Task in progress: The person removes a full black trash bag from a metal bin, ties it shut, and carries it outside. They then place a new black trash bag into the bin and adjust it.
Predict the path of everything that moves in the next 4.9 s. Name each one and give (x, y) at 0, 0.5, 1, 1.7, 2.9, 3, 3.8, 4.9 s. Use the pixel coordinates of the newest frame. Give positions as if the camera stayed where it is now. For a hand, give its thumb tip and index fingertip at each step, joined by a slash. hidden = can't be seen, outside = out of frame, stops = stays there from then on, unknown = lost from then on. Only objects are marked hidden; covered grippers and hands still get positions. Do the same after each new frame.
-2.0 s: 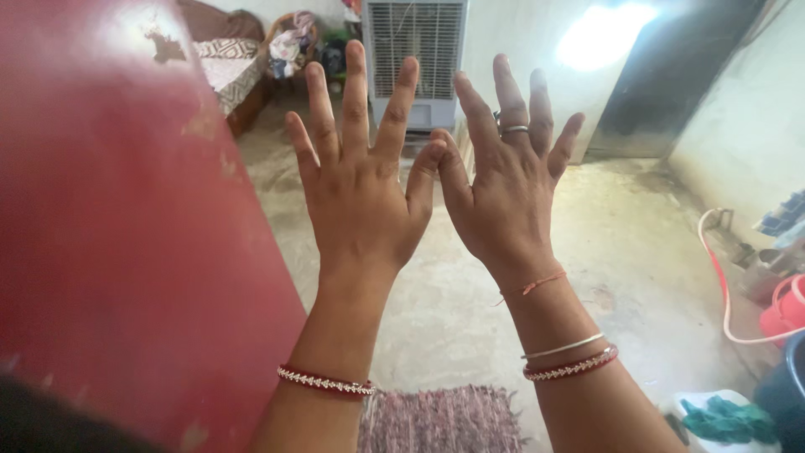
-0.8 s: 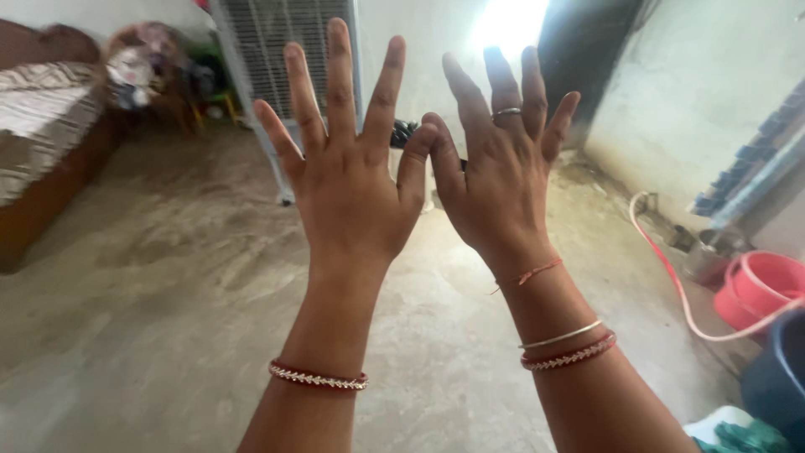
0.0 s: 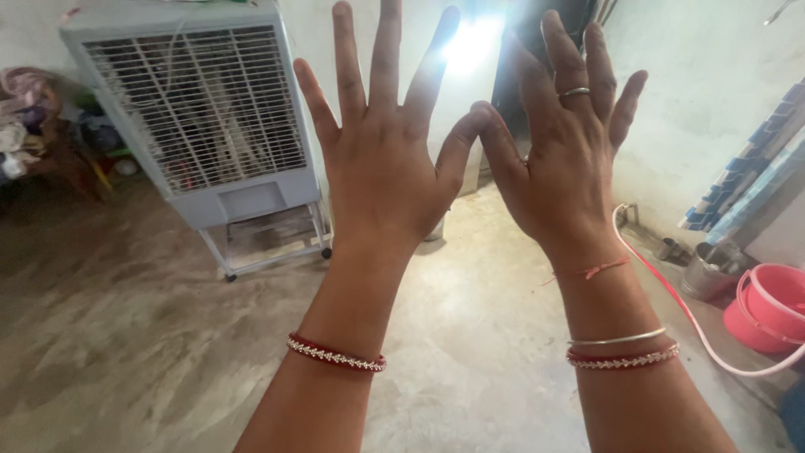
left hand: (486, 108)/(447, 17) (485, 45)/outside (493, 45)/(476, 16) (464, 33)/(454, 14) (446, 67)/(439, 57) (445, 73)/(439, 63) (434, 157)/(429, 148) (418, 209)/(408, 206)
right hand: (478, 114)/(508, 42) (479, 52)/(497, 8) (490, 49)/(501, 22) (463, 38)/(467, 20) (445, 69)/(445, 59) (443, 76)/(443, 65) (432, 159)/(430, 149) (442, 200)/(440, 193)

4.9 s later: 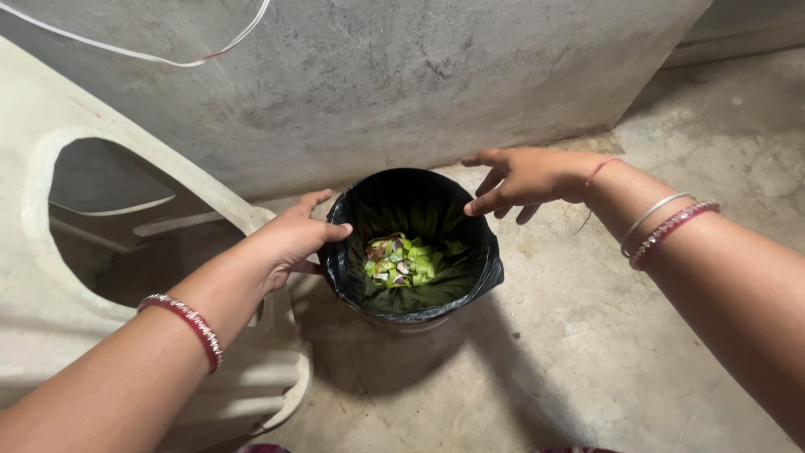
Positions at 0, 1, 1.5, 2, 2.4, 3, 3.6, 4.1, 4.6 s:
black trash bag with vegetable scraps: (410, 245) (401, 243) (405, 237) (402, 241) (402, 243) (403, 228) (401, 242) (404, 248) (404, 253)
left hand: (350, 231)/(330, 194) (322, 213)/(334, 211) (317, 208)/(321, 192) (336, 181)/(342, 191) (334, 207)/(336, 212) (321, 197)/(317, 196) (318, 198)/(312, 199) (328, 208)/(323, 208) (335, 215)/(329, 217)
right hand: (466, 211)/(467, 160) (466, 175)/(464, 189) (470, 193)/(459, 185) (444, 171)/(451, 169) (470, 208)/(462, 201) (475, 191)/(469, 170) (478, 200)/(469, 181) (477, 210)/(470, 193) (473, 216)/(462, 198)

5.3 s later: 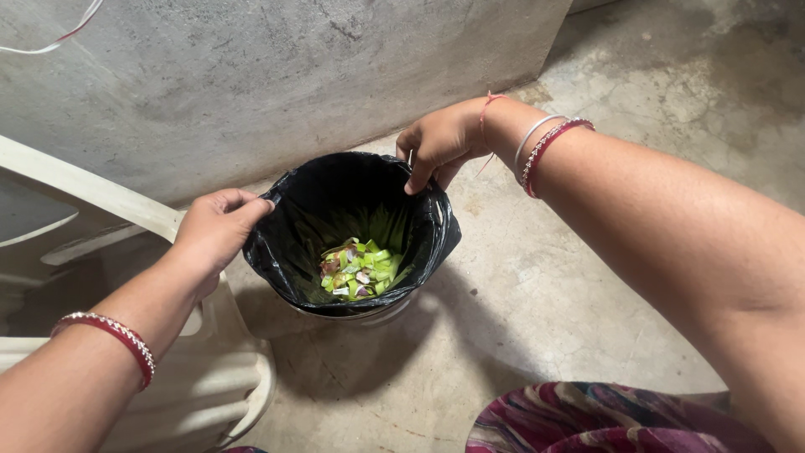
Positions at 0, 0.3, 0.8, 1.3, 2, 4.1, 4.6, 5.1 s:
black trash bag with vegetable scraps: (351, 235) (350, 231) (350, 228) (346, 211) (351, 222) (374, 57) (503, 137) (565, 134)
left hand: (267, 205)/(271, 213) (264, 192)/(269, 203) (239, 168)/(245, 173) (241, 152)/(242, 154) (253, 215)/(252, 213) outside outside outside
right hand: (409, 190)/(405, 175) (399, 171)/(407, 174) (392, 139)/(391, 144) (374, 111)/(367, 108) (446, 149)/(441, 135) unknown

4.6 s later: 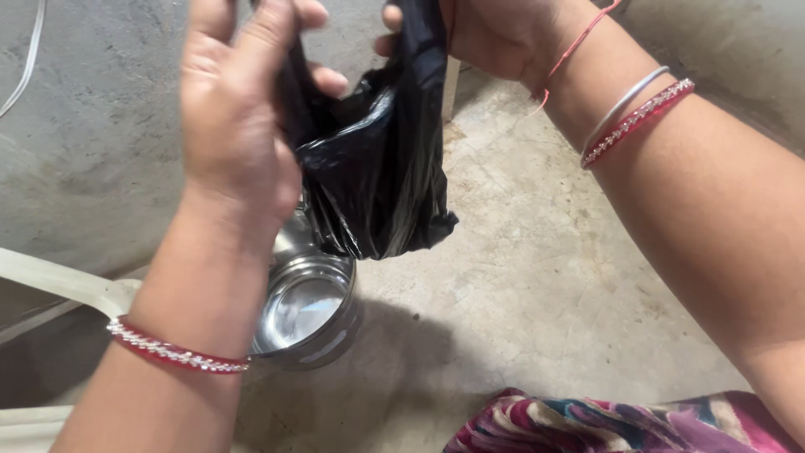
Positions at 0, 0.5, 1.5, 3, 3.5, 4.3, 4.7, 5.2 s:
black trash bag with vegetable scraps: (375, 170) (431, 164) (423, 197) (399, 167) (411, 198) (415, 214) (431, 199) (443, 206)
left hand: outside (386, 50)/outside (404, 115)/(355, 48) (320, 111)/(319, 114) (350, 101)/(350, 109) (363, 117)/(372, 125) (410, 127)/(409, 133) (439, 165)/(436, 161)
right hand: outside outside/(452, 12) (429, 61)/(422, 80) (460, 101)/(452, 117) (450, 86)/(440, 98) (427, 112)/(437, 131) (449, 116)/(449, 126) (473, 161)/(463, 141)

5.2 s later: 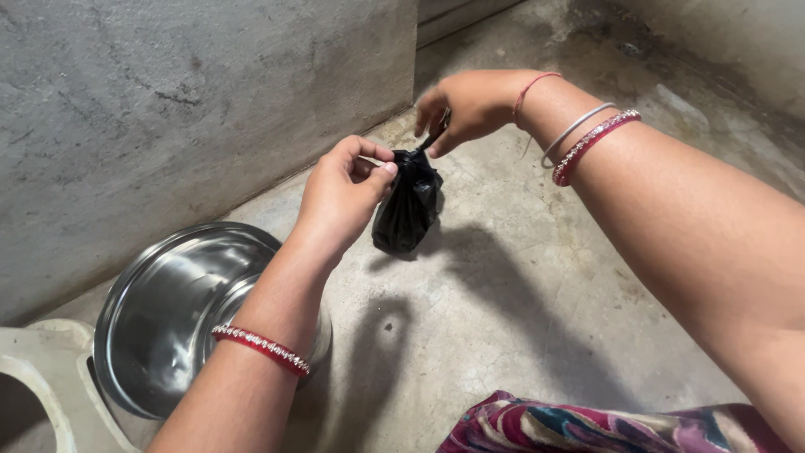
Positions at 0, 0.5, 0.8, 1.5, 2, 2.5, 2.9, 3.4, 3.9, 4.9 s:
black trash bag with vegetable scraps: (407, 204) (406, 204) (404, 203) (386, 214) stops
left hand: (392, 167)/(390, 162) (390, 153)/(388, 150) (397, 152)/(389, 148) (369, 139)/(340, 132) (138, 114)/(97, 86) unknown
right hand: (433, 157)/(421, 134) (409, 143)/(396, 102) (403, 138)/(394, 99) (358, 118)/(349, 79) (193, 93)/(168, 48) outside outside outside outside outside

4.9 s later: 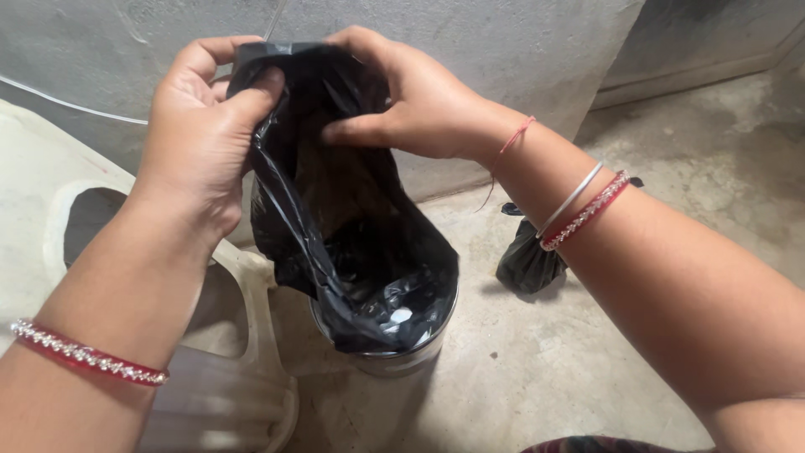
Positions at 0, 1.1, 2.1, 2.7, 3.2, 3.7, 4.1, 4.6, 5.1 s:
empty black trash bag: (346, 208) (316, 207) (335, 194) (378, 161) (382, 178) (345, 191) (357, 253) (401, 306) (374, 272)
left hand: (275, 76)/(255, 45) (235, 123)/(272, 107) (240, 179)/(246, 144) (315, 226)/(287, 119) (304, 269)/(298, 142) (243, 247)/(278, 147) (280, 281)/(309, 221) (353, 353)/(389, 312) (319, 286)/(325, 249)
right hand: (332, 134)/(316, 58) (345, 147)/(334, 109) (409, 123)/(394, 101) (480, 100)/(451, 71) (502, 159)/(446, 111) (477, 197)/(424, 158) (434, 263)/(379, 238) (455, 291)/(421, 276) (464, 253)/(414, 225)

